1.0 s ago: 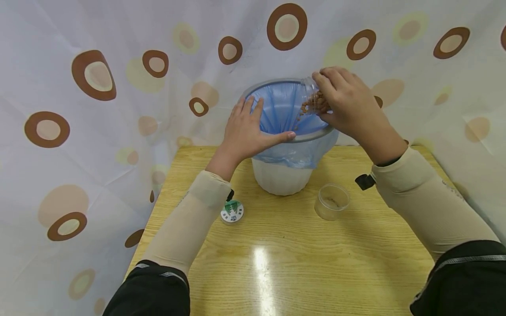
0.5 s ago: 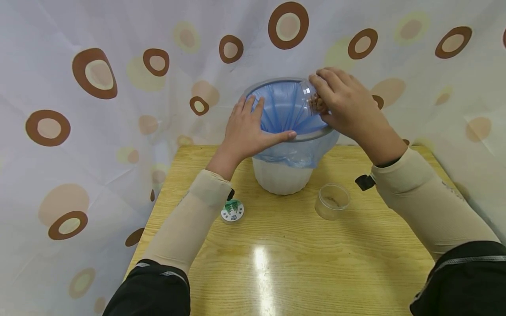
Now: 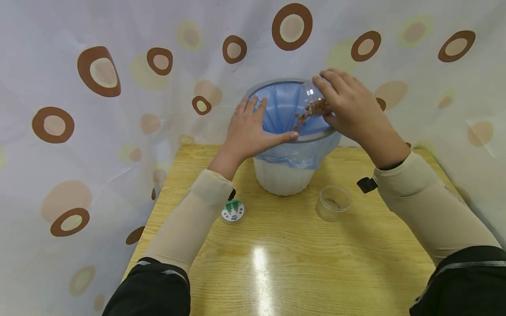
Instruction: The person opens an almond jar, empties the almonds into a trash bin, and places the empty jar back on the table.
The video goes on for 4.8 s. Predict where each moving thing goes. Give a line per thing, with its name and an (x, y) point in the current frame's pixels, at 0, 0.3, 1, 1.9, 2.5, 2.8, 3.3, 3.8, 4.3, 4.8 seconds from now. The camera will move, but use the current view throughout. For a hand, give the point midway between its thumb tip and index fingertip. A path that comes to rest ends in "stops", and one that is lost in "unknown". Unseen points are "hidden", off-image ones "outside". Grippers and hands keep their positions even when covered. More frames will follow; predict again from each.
clear plastic jar: (319, 97) (319, 97) (319, 95) (318, 95) (318, 96) (321, 92) (333, 91) (346, 104) (350, 118) (350, 127)
right hand: (323, 98) (323, 96) (324, 90) (321, 89) (321, 91) (325, 88) (339, 92) (347, 106) (351, 118) (352, 127)

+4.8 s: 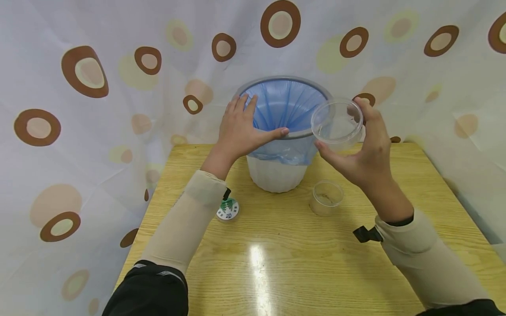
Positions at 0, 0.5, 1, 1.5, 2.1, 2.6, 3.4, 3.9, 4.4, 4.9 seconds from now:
clear plastic jar: (338, 123) (337, 131) (336, 137) (326, 153) (308, 176) (294, 196) (278, 212) (278, 221) stops
right hand: (339, 122) (338, 130) (337, 135) (328, 149) (309, 174) (292, 194) (278, 207) (278, 213) (278, 216) (279, 218)

